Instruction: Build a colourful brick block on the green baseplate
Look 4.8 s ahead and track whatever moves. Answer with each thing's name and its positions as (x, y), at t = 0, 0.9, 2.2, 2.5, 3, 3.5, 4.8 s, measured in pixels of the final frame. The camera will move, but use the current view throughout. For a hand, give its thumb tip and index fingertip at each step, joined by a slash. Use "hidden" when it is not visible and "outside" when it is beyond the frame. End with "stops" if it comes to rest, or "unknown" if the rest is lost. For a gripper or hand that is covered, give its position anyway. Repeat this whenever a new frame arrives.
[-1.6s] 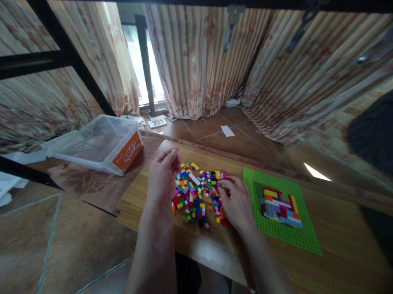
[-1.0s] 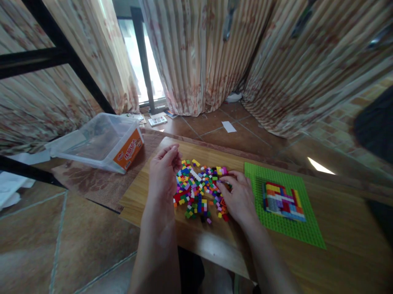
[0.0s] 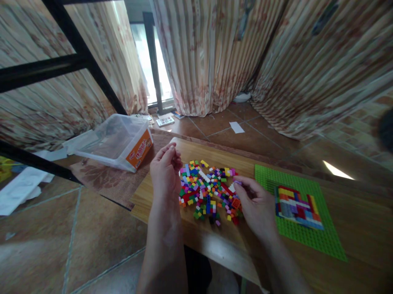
small lilac brick: (234, 182) (239, 183) (256, 193) (317, 202) (301, 209) (297, 207) (297, 214)
left hand: (177, 147)/(175, 146) (179, 154)/(173, 156) (233, 185)/(243, 187) (260, 194)/(265, 199) (279, 205)/(282, 206) (280, 209)/(282, 210) (292, 214)/(293, 214)
right hand: (237, 185)/(232, 180) (241, 185)/(238, 180) (260, 195)/(253, 189) (318, 208)/(310, 202) (306, 213)/(299, 210) (301, 212)/(296, 209) (307, 219)/(302, 214)

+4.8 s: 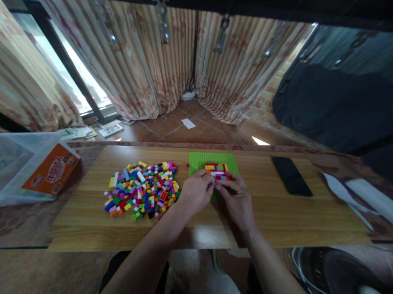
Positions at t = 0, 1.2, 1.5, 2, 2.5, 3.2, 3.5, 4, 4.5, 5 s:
small green brick: hidden hidden hidden hidden hidden hidden (174, 197) (187, 182) (215, 178) (214, 180)
left hand: (212, 185)/(214, 185) (211, 184)/(214, 185) (212, 186)/(212, 189) (208, 187)/(215, 184) (159, 156)/(159, 148) (141, 155)/(138, 149) (142, 155)/(141, 150) (152, 156)/(150, 151) (177, 161)/(177, 158) (178, 161)/(178, 159)
right hand: (218, 185)/(217, 182) (218, 183)/(217, 184) (219, 184)/(217, 184) (222, 182)/(221, 181) (208, 184)/(205, 182) (177, 198)/(175, 195) (176, 197)/(176, 196) (188, 186)/(185, 182) (217, 180)/(215, 178) (216, 180)/(214, 180)

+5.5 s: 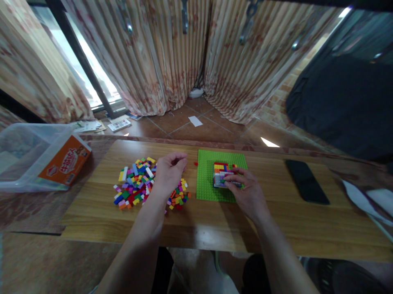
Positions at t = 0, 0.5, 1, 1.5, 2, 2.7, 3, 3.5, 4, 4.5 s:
green baseplate with colourful brick block: (223, 176) (223, 176) (223, 176) (223, 176) (223, 176) (235, 182) (236, 183) (226, 190) stops
left hand: (188, 160)/(189, 157) (188, 162)/(190, 158) (188, 162)/(190, 159) (189, 162)/(192, 159) (192, 163)/(196, 162) (228, 194)/(228, 181) (219, 182)/(220, 167) (214, 173)/(214, 176) (214, 173)/(212, 175) (190, 161)/(190, 164)
right hand: (226, 181)/(224, 180) (227, 179)/(222, 180) (231, 179)/(227, 176) (227, 179)/(227, 179) (228, 177)/(227, 175) (249, 168)/(242, 167) (253, 171)/(246, 179) (234, 176)/(234, 185) stops

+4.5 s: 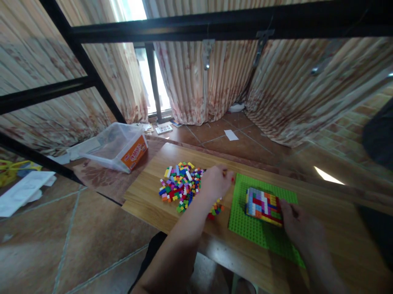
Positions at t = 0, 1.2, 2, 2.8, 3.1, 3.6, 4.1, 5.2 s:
long white brick: (189, 176) (200, 169) (256, 187) (257, 187) (257, 187) (257, 188) stops
left hand: (230, 173)/(228, 176) (203, 171)/(204, 174) (255, 192)/(257, 189) (252, 183)/(254, 191) (251, 184)/(256, 187) (254, 183)/(254, 191) (253, 184)/(255, 188) (252, 186)/(256, 192)
right hand: (280, 201)/(278, 211) (282, 200)/(279, 208) (267, 194)/(259, 193) (268, 191)/(262, 190) (268, 191)/(261, 190) (267, 190)/(261, 190) (268, 191)/(262, 190) (265, 193)/(261, 193)

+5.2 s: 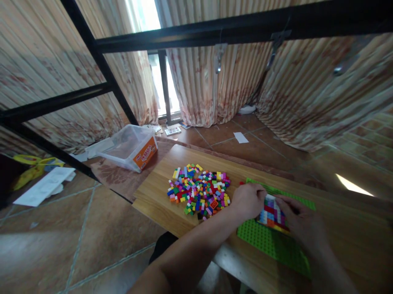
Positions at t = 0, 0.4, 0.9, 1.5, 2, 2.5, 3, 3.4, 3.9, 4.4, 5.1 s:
long light blue brick: (185, 171) (185, 171) (186, 170) (186, 169) (217, 176) (269, 188) (310, 203) (302, 202) (293, 203) (296, 201) (289, 211)
left hand: (263, 192)/(267, 198) (255, 178)/(256, 180) (187, 170)/(185, 162) (185, 174)/(183, 167) (202, 163)/(199, 159) (268, 188)/(263, 183) (257, 192)/(262, 191) (231, 176)/(234, 175) (218, 173)/(225, 170) (227, 179)/(230, 182) (253, 181)/(254, 183)
right hand: (277, 199)/(273, 199) (276, 200)/(275, 201) (277, 201)/(274, 201) (282, 199)/(274, 199) (313, 196)/(299, 194) (281, 197)/(274, 191) (311, 206)/(304, 203) (309, 207)/(304, 206) (301, 207)/(297, 205) (305, 206)/(301, 204) (295, 213)/(289, 211)

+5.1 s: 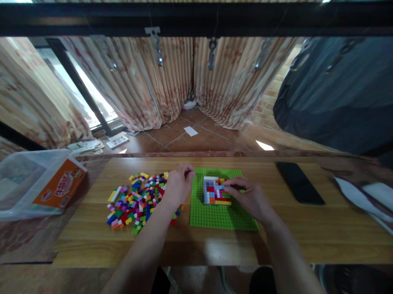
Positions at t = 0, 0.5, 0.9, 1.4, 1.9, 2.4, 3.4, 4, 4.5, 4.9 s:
left hand: (192, 173)/(194, 174) (213, 181)/(220, 182) (212, 181)/(218, 180) (205, 185)/(213, 172) (213, 185)/(213, 177) (213, 186)/(214, 184) stops
right hand: (224, 187)/(222, 187) (224, 189)/(220, 188) (224, 188)/(219, 187) (224, 186)/(221, 185) (224, 185)/(221, 184) (223, 185)/(222, 184) (221, 183)/(216, 181) stops

